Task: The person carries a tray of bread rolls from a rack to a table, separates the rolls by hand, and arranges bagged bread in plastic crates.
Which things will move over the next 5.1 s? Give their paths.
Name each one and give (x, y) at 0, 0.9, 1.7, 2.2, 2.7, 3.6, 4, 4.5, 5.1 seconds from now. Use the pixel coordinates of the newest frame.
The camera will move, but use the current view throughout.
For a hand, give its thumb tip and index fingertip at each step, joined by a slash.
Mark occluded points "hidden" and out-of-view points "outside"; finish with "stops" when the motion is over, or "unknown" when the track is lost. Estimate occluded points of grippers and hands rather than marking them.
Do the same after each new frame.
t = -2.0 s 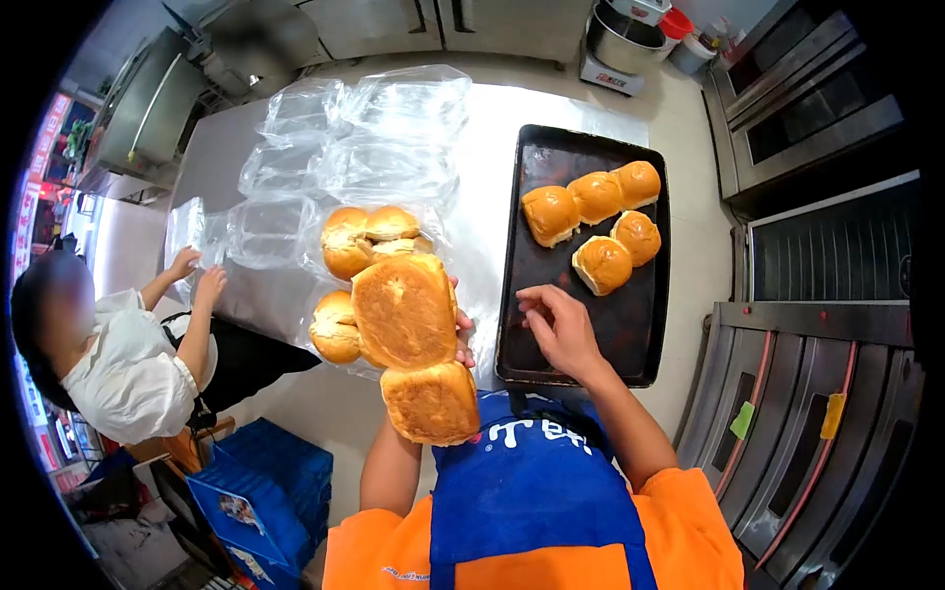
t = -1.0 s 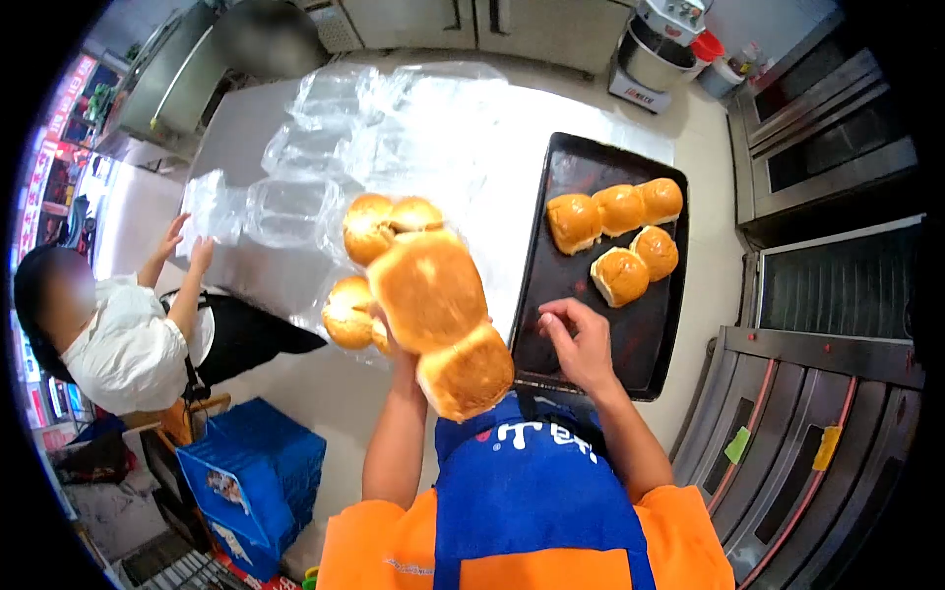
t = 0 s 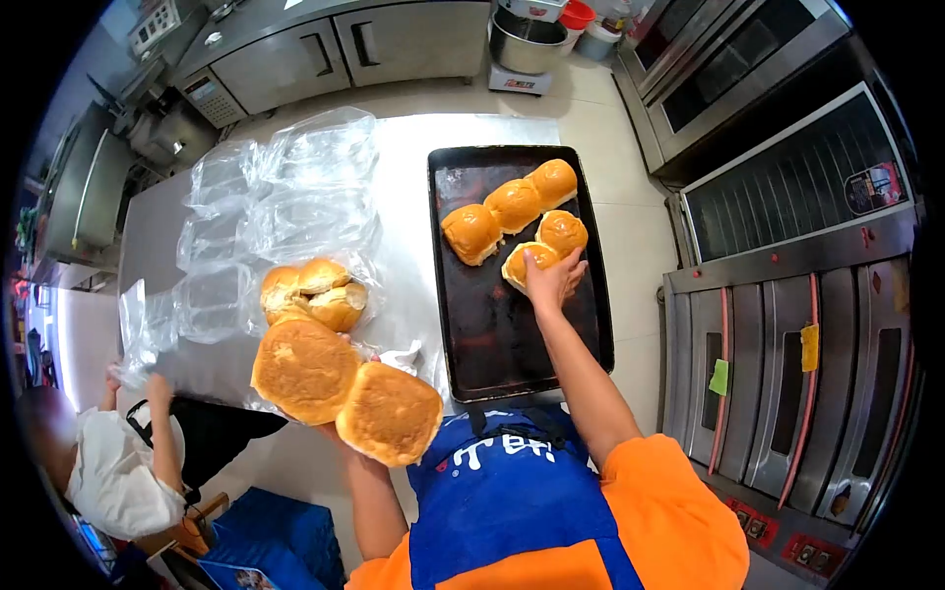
pair of joined bread rolls: (347, 391) (350, 377) (348, 415) (379, 389) (397, 387) (399, 349) (421, 312) (313, 272) (314, 238)
pair of joined bread rolls: (546, 251) (546, 253) (569, 263) (653, 308) (641, 287) (458, 362) (524, 296) (290, 219) (301, 204)
left hand: (294, 411)/(329, 346) (314, 386)/(350, 340) (302, 430)/(337, 376) (336, 392)/(387, 346) (338, 394)/(383, 346) (372, 363)/(410, 316) (401, 384)/(422, 303) (260, 277)/(234, 224) (276, 218)/(267, 213)
right hand: (533, 254)/(574, 251) (639, 342)/(665, 332) (599, 273)/(591, 261) (656, 321)/(615, 299) (647, 305)/(606, 277) (508, 419)/(519, 314) (533, 411)/(588, 324) (341, 268)/(370, 177) (325, 222)/(348, 182)

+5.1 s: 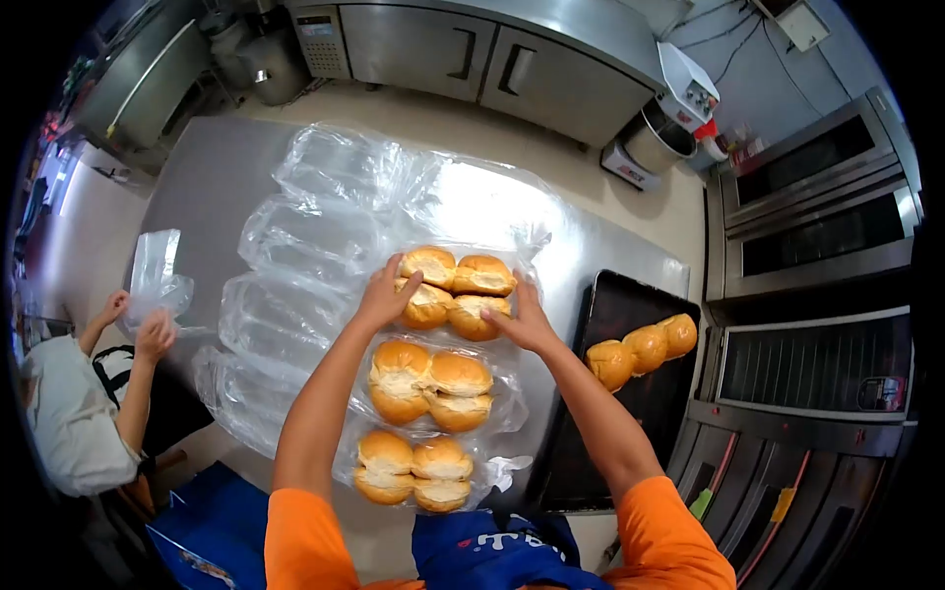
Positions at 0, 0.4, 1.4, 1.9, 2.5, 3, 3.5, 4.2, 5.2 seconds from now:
golden bread roll: (678, 335) (678, 335) (678, 335) (678, 335) (678, 335) (672, 339) (697, 378) (624, 505) (631, 539)
golden bread roll: (647, 348) (647, 348) (647, 348) (647, 348) (647, 348) (644, 350) (669, 388) (641, 440) (648, 479)
golden bread roll: (610, 364) (610, 364) (610, 364) (610, 364) (610, 364) (595, 354) (613, 377) (643, 383) (646, 409)
left hand: (419, 276)/(399, 255) (424, 276)/(407, 252) (422, 280)/(403, 265) (395, 314)/(398, 306) (514, 520)/(520, 512) (502, 530)/(508, 523) (634, 451)/(633, 441) (649, 439)/(681, 431) (633, 480)/(674, 446)
right hand: (485, 313)/(518, 271) (513, 299)/(529, 276) (564, 299)/(568, 315) (517, 471)/(517, 459) (519, 486)/(534, 458) (678, 358)/(673, 326) (696, 399)/(700, 363) (716, 499)/(718, 497) (681, 552)/(694, 548)

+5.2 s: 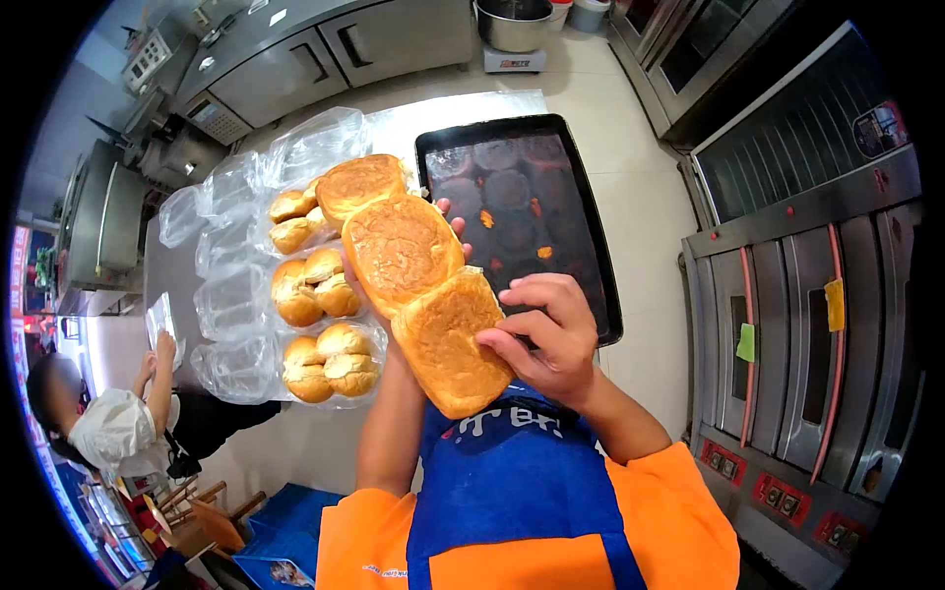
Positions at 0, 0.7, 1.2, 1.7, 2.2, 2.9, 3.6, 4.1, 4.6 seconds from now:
golden bread roll: (453, 344) (522, 325) (445, 300) (438, 332) (334, 243) (294, 204) stops
golden bread roll: (402, 251) (368, 307) (370, 312) (367, 339) (282, 410) (280, 374) (437, 273) (413, 269) (285, 293)
golden bread roll: (360, 187) (232, 309) (322, 318) (302, 348) (235, 449) (256, 400) (226, 412) (293, 427) (283, 439)
left hand: (350, 247)/(422, 207) (266, 381)/(280, 231) (316, 329)/(356, 292) (302, 352)/(334, 313) (233, 442)/(236, 413) (246, 419)/(255, 388) (218, 451)/(219, 418) (271, 468)/(275, 437) (258, 484)/(259, 438)
right hand: (487, 334)/(509, 324) (590, 361)/(541, 277) (515, 283)/(492, 268) (430, 374)/(399, 307) (323, 272)/(310, 225) (265, 404)/(224, 361) (421, 254)/(373, 260) (373, 247)/(342, 259) (266, 325)/(246, 292)

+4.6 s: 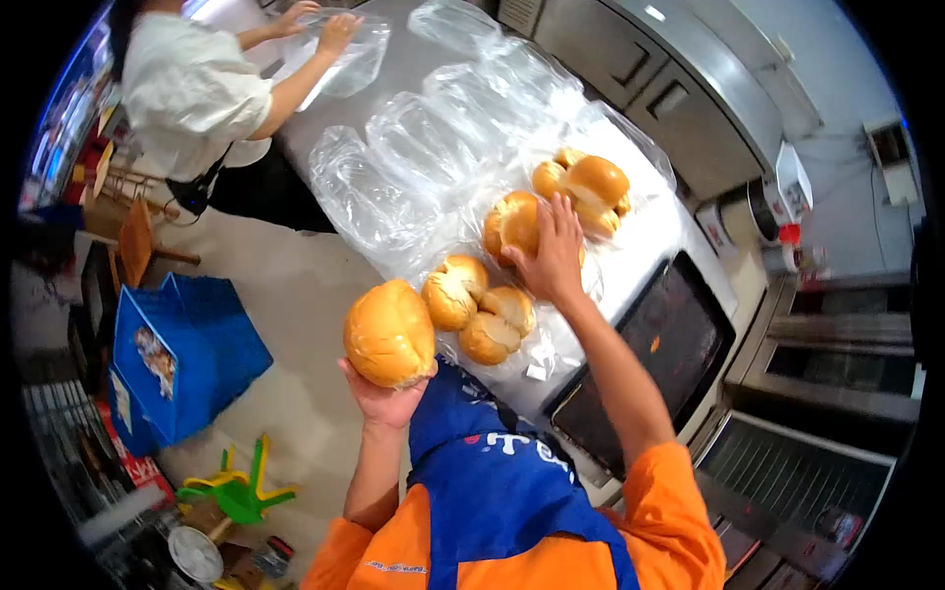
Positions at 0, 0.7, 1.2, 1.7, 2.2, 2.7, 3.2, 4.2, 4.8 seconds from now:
golden bread roll: (390, 335) (609, 379) (610, 413) (624, 420) (698, 421) (695, 411) (548, 345) (483, 303) (483, 303)
crumpled white paper: (542, 360) (542, 360) (542, 360) (542, 360) (542, 360) (542, 360) (543, 363) (546, 368) (540, 400)
left hand: (334, 365)/(383, 320) (574, 438)/(577, 396) (619, 416)/(611, 388) (629, 422)/(630, 391) (612, 452)/(615, 456) (586, 448)/(583, 448) (478, 416)/(477, 411) (450, 398)/(435, 401) (503, 427)/(487, 410)
right hand: (514, 245)/(542, 206) (651, 426)/(643, 342) (627, 459)/(666, 387) (642, 464)/(684, 397) (729, 417)/(718, 382) (727, 422)/(712, 376) (571, 372)/(601, 320) (568, 379)/(571, 372) (547, 390)/(549, 384)

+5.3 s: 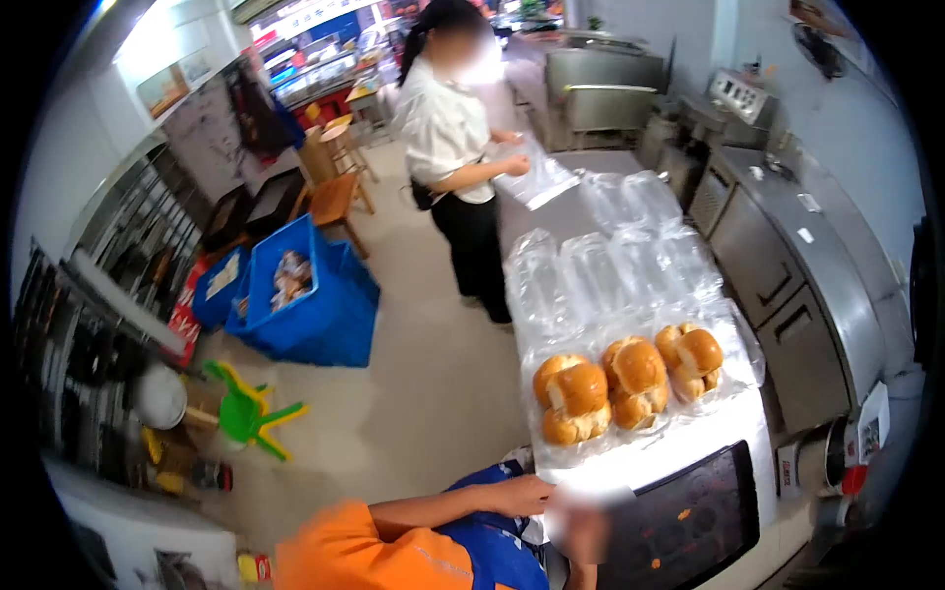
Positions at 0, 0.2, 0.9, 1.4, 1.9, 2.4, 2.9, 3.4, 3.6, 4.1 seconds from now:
crumpled white paper: (549, 516) (522, 536) (403, 481) (404, 463) (422, 461) (407, 445) hidden hidden hidden hidden
left hand: (551, 510)/(562, 503) (523, 523)/(532, 516) (409, 474)/(420, 470) (416, 469)/(423, 459) (434, 466)/(442, 457) (414, 455)/(419, 448) (310, 394)/(310, 410) (272, 381)/(272, 381) (258, 339)/(261, 337) (248, 341)/(251, 347)
right hand: (567, 512)/(570, 510) (544, 523)/(546, 520) (416, 482)/(418, 467) (431, 472)/(432, 456) (560, 503)/(575, 494) (577, 495)/(608, 476) (468, 456)/(475, 451) (406, 397)/(411, 402) (371, 316)/(376, 321) (300, 307)/(306, 308)

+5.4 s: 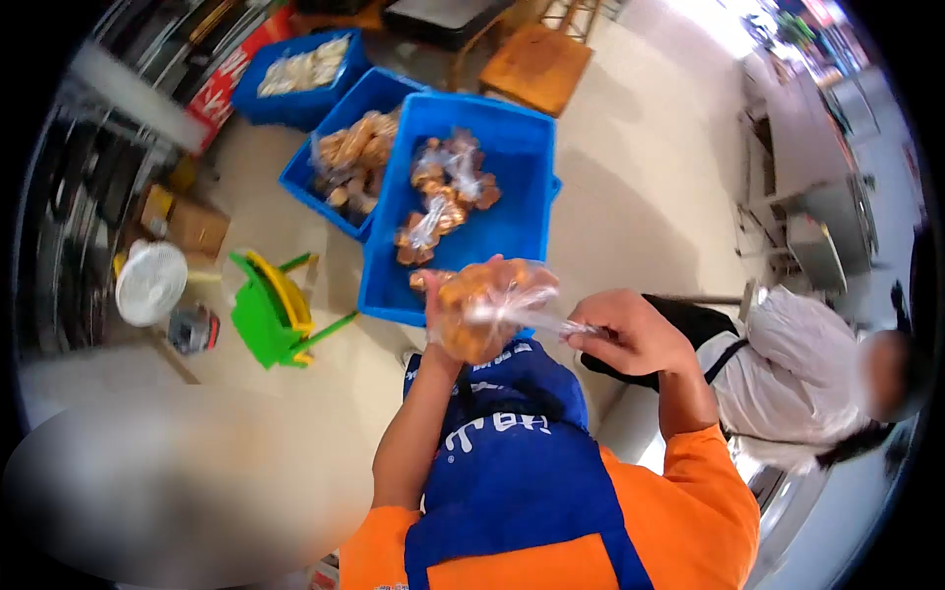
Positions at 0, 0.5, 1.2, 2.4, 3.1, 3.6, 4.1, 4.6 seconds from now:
knotted clear bag of golden bread: (487, 310) (492, 281) (494, 370) (482, 265) stops
knotted clear bag of dark bread: (462, 152) (462, 152) (462, 152) (462, 152) (462, 152) (461, 150) (501, 164) (498, 165)
left hand: (432, 278)/(492, 259) (447, 265)/(503, 242) (449, 348)/(474, 335) (389, 423)/(399, 415) (393, 426)/(403, 419) (410, 462)/(418, 455) (407, 452)/(415, 445) (406, 446)/(414, 439)
right hand: (574, 335)/(572, 333) (649, 324)/(656, 297) (546, 357)/(535, 364) (490, 273)/(493, 259) (465, 291)/(462, 288) (475, 158)/(475, 161) (514, 141)/(511, 147) (455, 285)/(445, 279)

